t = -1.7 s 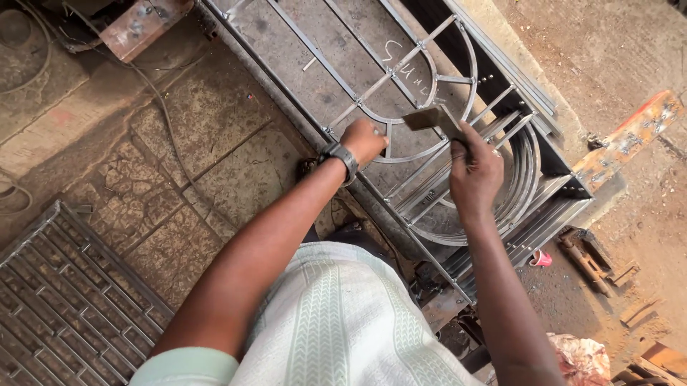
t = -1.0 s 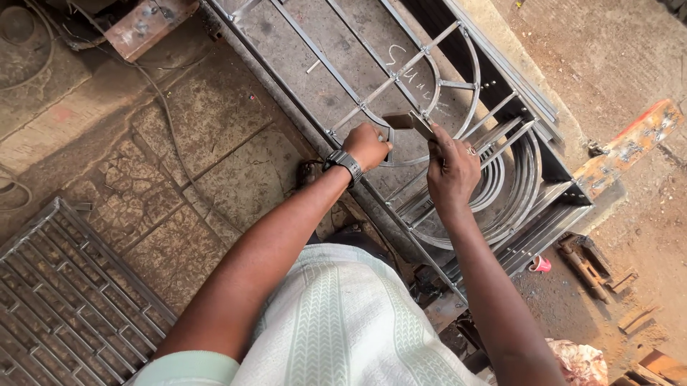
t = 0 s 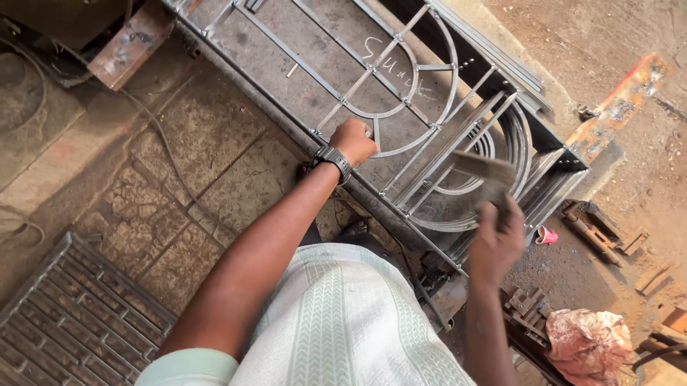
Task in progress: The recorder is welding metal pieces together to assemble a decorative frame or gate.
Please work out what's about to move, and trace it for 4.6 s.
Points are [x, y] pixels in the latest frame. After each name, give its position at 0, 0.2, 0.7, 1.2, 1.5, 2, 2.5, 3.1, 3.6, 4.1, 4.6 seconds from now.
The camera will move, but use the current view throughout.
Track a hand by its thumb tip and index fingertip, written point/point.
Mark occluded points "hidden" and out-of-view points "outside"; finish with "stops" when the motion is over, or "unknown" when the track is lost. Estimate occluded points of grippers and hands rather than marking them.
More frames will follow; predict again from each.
steel try square: [489, 175] [573, 251] [549, 281] [540, 272] stops
blue and black welding electrode holder: hidden [445, 327] [445, 327] [444, 324] [472, 336] [489, 358] [418, 176] [404, 166] [402, 170] [404, 169] [432, 170]
left hand: [378, 149]/[371, 140] [378, 154]/[370, 141] [376, 153]/[366, 139] [371, 148]/[363, 129] [366, 145]/[361, 140] [363, 148]/[362, 146] [368, 143]/[361, 133] [367, 145]/[358, 137] [368, 144]/[360, 138] [369, 146]/[359, 140] [369, 140]/[356, 131]
right hand: [490, 209]/[503, 196] [541, 268]/[567, 258] [527, 286]/[545, 287] [444, 306]/[437, 302] [470, 331]/[473, 330] [484, 347]/[520, 324] [389, 220]/[430, 178] [377, 223]/[425, 163] [378, 224]/[422, 164] [378, 223]/[423, 166] [394, 219]/[443, 170]

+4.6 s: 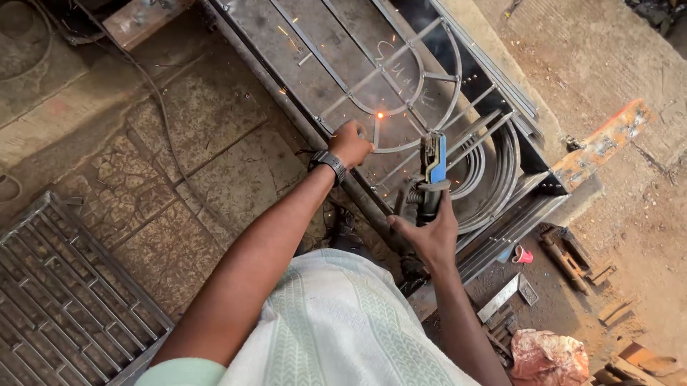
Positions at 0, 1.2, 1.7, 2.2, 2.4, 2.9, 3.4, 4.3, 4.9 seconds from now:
blue and black welding electrode holder: [432, 177] [414, 199] [416, 203] [414, 203] [416, 203] [425, 196] [419, 158] [422, 160] [431, 167]
left hand: [374, 146]/[363, 136] [273, 169]/[262, 164] [220, 249]/[208, 245] [231, 269]/[227, 265] [230, 270]/[227, 263] [233, 274]/[234, 282] [226, 282]/[231, 286] [231, 272]/[236, 278] [233, 272]/[237, 273]
right hand: [388, 220]/[440, 182] [382, 248]/[420, 199] [384, 251]/[421, 202] [381, 248]/[423, 202] [380, 249]/[420, 203] [387, 242]/[427, 196] [389, 207]/[438, 165] [394, 208]/[433, 166] [403, 209]/[433, 171]

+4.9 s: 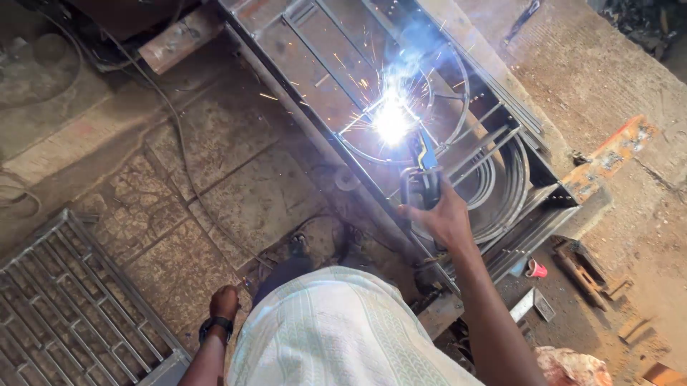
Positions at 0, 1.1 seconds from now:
blue and black welding electrode holder: [425, 166] [431, 379]
left hand: [234, 287]/[238, 288] [216, 236]/[212, 239]
right hand: [400, 209]/[428, 173] [450, 379]/[446, 365]

